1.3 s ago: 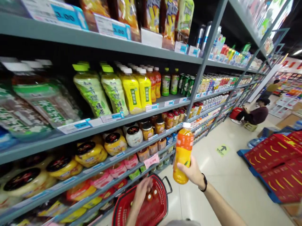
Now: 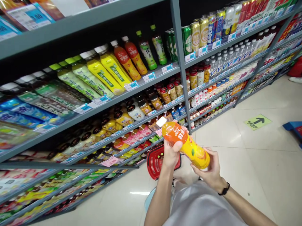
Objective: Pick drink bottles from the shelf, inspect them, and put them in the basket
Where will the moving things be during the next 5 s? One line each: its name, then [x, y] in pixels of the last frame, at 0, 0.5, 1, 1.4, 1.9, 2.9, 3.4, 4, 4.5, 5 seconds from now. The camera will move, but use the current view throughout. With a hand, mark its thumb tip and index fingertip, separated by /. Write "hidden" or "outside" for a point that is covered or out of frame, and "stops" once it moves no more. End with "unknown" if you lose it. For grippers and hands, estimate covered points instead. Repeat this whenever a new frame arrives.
orange juice bottle with white cap: [185, 144] [160, 145] [159, 145] [164, 148] [178, 149] [157, 143] [156, 140] [164, 146] [170, 157] [170, 160]
left hand: [180, 141]/[175, 123] [153, 146]/[158, 124] [150, 155]/[162, 129] [145, 139]/[157, 117] [155, 138]/[166, 118] [139, 128]/[142, 128] [142, 125]/[143, 125] [149, 129]/[148, 129] [153, 141]/[152, 142] [149, 145]/[151, 148]
right hand: [192, 165]/[202, 150] [166, 167]/[171, 147] [167, 167]/[165, 153] [187, 173]/[173, 163] [192, 169]/[195, 151] [170, 161]/[171, 145] [166, 161]/[173, 141] [176, 166]/[181, 146] [192, 163]/[182, 165] [189, 178]/[186, 154]

